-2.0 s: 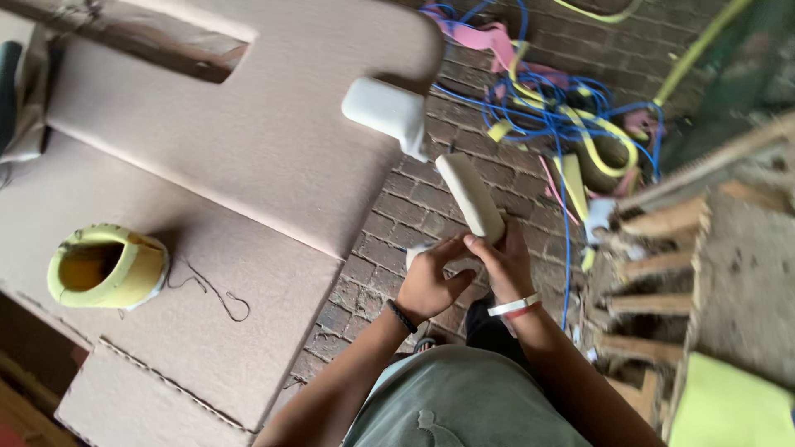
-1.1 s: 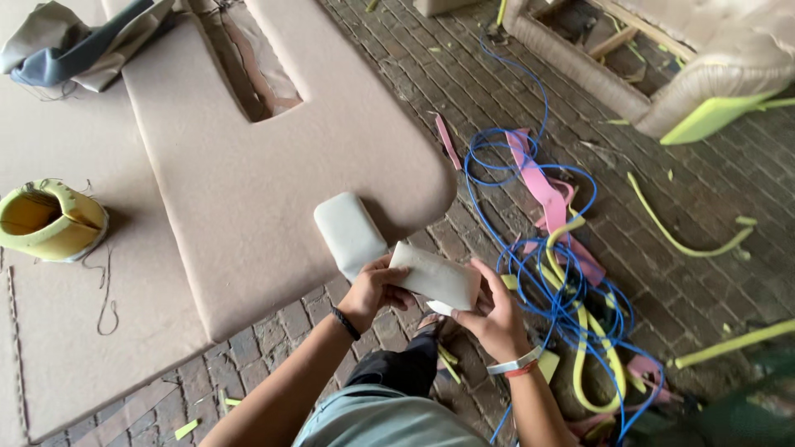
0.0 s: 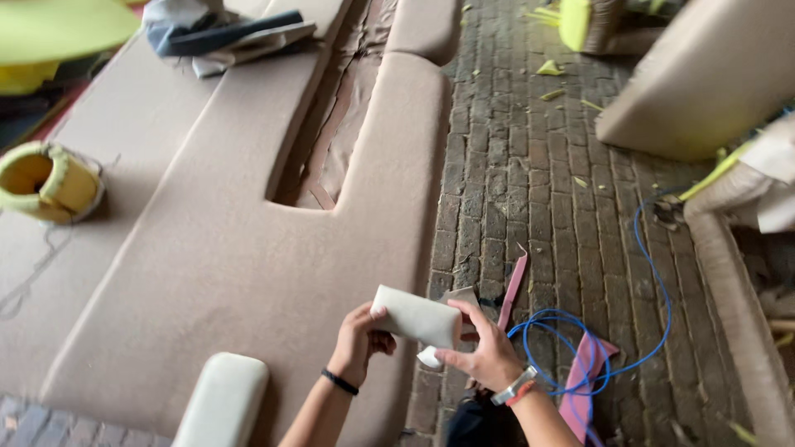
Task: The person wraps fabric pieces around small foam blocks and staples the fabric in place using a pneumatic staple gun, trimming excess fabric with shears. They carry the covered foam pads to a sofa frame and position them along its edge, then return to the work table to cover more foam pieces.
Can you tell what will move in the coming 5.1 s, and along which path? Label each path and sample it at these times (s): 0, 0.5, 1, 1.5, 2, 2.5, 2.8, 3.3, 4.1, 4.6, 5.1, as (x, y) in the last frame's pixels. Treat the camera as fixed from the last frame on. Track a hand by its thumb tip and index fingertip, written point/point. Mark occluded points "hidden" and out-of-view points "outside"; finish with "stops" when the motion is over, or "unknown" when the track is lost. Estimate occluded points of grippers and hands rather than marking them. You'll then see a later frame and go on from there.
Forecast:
narrow white fabric-covered pad: (416, 318) (455, 196) (436, 118) (412, 106) (402, 110) (395, 107) (390, 109) (391, 108) (401, 90) (395, 97) (391, 102)
left hand: (382, 306)/(392, 311) (418, 194)/(429, 204) (418, 119)/(413, 121) (436, 111)/(398, 101) (428, 121)/(387, 113) (426, 115)/(383, 111) (420, 116)/(378, 112) (411, 125)/(381, 127) (395, 135)/(378, 136) (425, 125)/(420, 134) (412, 98)/(397, 110)
right hand: (434, 355)/(450, 300) (483, 218)/(481, 187) (456, 131)/(454, 109) (437, 113)/(425, 103) (429, 107)/(410, 100) (423, 110)/(396, 103) (419, 113)/(391, 108) (419, 110)/(387, 101) (425, 97)/(397, 77) (425, 104)/(389, 93) (414, 107)/(372, 91)

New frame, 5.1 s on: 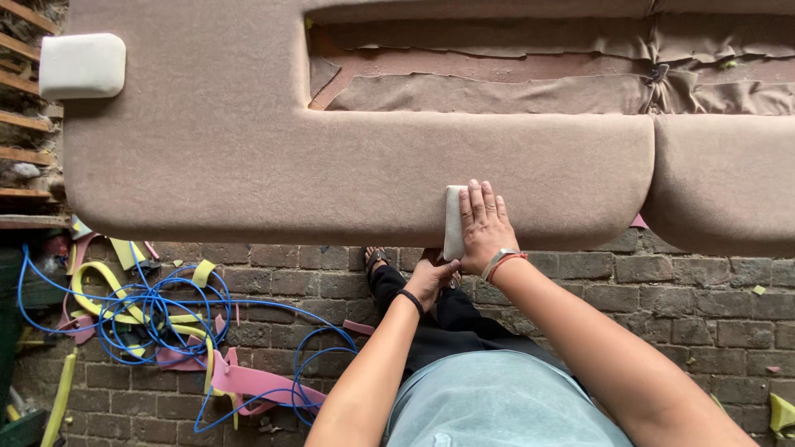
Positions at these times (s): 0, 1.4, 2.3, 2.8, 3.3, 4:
left hand: (464, 257)/(456, 231) (449, 250)/(441, 238) (383, 291)/(379, 282) (380, 274)/(377, 264) (385, 282)/(384, 272) (449, 276)/(454, 243)
right hand: (452, 261)/(467, 187) (464, 265)/(461, 180) (431, 258)/(458, 183) (440, 265)/(460, 199) (448, 262)/(467, 217) (467, 267)/(474, 223)

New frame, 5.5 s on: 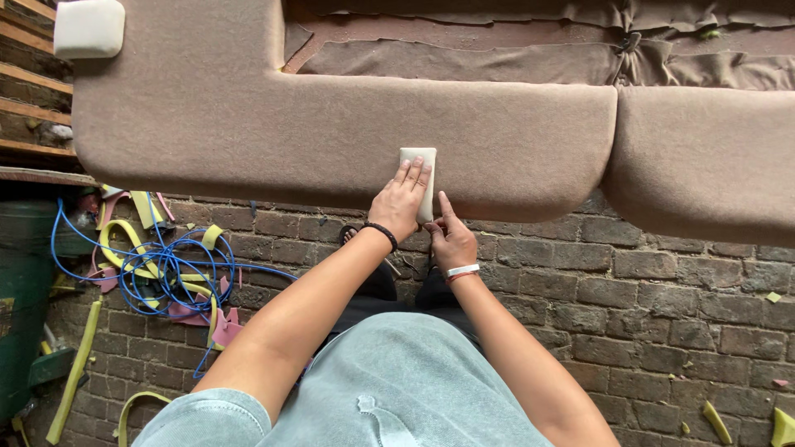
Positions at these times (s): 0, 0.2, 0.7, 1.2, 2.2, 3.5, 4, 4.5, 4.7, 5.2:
narrow white fabric-covered pad: (419, 181) (418, 182) (419, 180) (422, 181) (407, 166) (414, 176) (412, 179) (407, 174) (402, 160) (402, 160)
left hand: (417, 223)/(430, 164) (416, 213)/(428, 161) (417, 209)/(426, 160) (413, 229)/(415, 161) (337, 236)/(332, 216) (371, 255)/(367, 233) (393, 240)/(385, 213) (374, 235)/(365, 210) (339, 234)/(334, 216) (224, 224)/(222, 211)
right hand: (427, 224)/(441, 188) (427, 222)/(425, 194) (426, 221)/(424, 195) (422, 220)/(428, 186) (367, 208)/(398, 151) (405, 224)/(412, 161) (400, 227)/(415, 162) (396, 201)/(412, 167) (348, 190)/(351, 165) (197, 183)/(193, 166)

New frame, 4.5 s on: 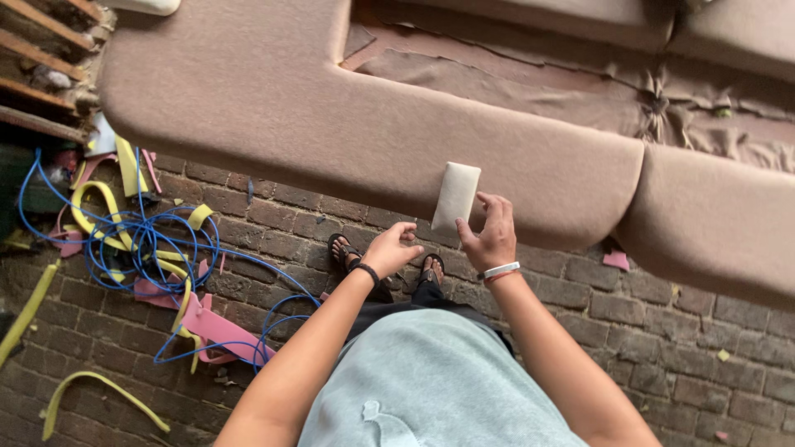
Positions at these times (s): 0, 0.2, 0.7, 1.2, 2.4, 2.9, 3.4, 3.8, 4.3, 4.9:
narrow white fabric-covered pad: (456, 197) (436, 202) stops
left hand: (422, 250)/(412, 224) (389, 244)/(383, 225) (273, 215)/(269, 202) (132, 193)/(133, 184) outside outside outside outside outside outside
right hand: (458, 223)/(481, 195) (416, 205)/(426, 182) (270, 172)/(270, 154) (132, 114)/(137, 105) outside outside outside outside outside outside

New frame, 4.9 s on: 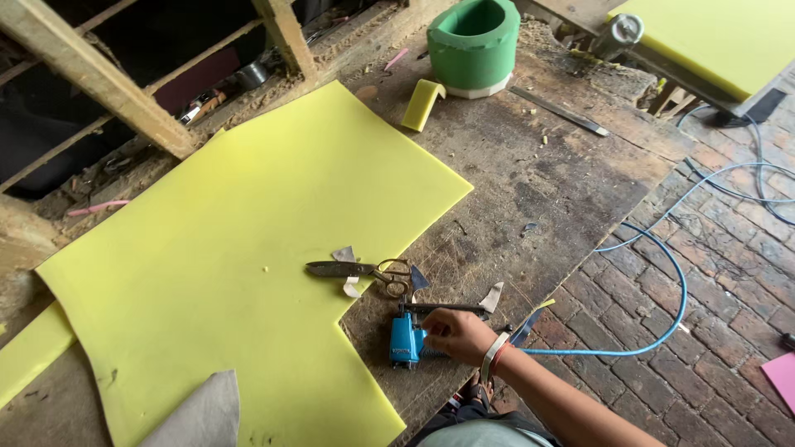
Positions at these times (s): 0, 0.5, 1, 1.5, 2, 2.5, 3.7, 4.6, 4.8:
small L-shaped yellow foam block: (422, 104) (422, 104) (422, 104) (342, 185) outside outside outside hidden hidden
grey and blue fabric piece: (199, 416) (199, 416) (199, 416) (199, 416) (199, 416) (199, 416) hidden outside outside
right hand: (427, 339)/(428, 328) (468, 340)/(451, 322) (410, 126)/(420, 119) (356, 191)/(351, 190) outside outside unknown

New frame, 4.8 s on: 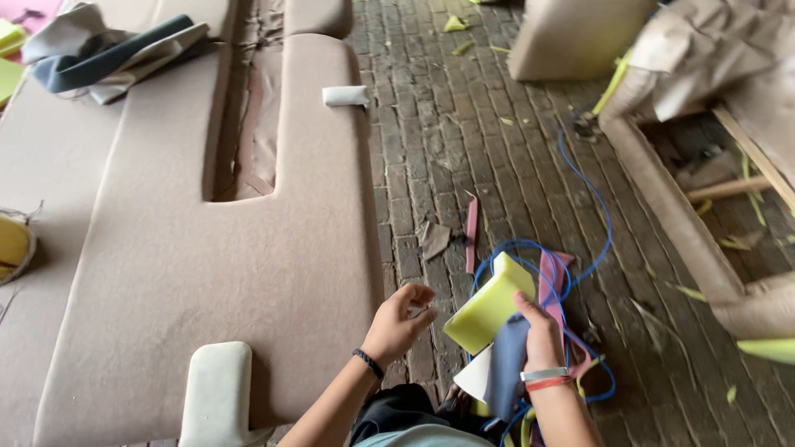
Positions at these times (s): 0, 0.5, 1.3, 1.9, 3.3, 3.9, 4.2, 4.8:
narrow white fabric-covered pad: (345, 96) (345, 96) (338, 108) (326, 112) (326, 108) stops
small L-shaped yellow foam block: (491, 305) (478, 199) (406, 58) (360, 61) (354, 97) stops
grey and blue fabric piece: (497, 369) (496, 255) (434, 97) (398, 89) (393, 123) stops
left hand: (434, 316)/(429, 297) (410, 207)/(395, 197) (357, 112)/(337, 98) (358, 112)/(328, 105) (347, 116)/(330, 104) (349, 116)/(333, 107) (348, 116)/(334, 107) (332, 105)/(314, 94)
right hand: (518, 296)/(504, 293) (500, 187)/(492, 192) (419, 49)/(415, 61) (360, 54)/(359, 66) (357, 92)/(356, 105) stops

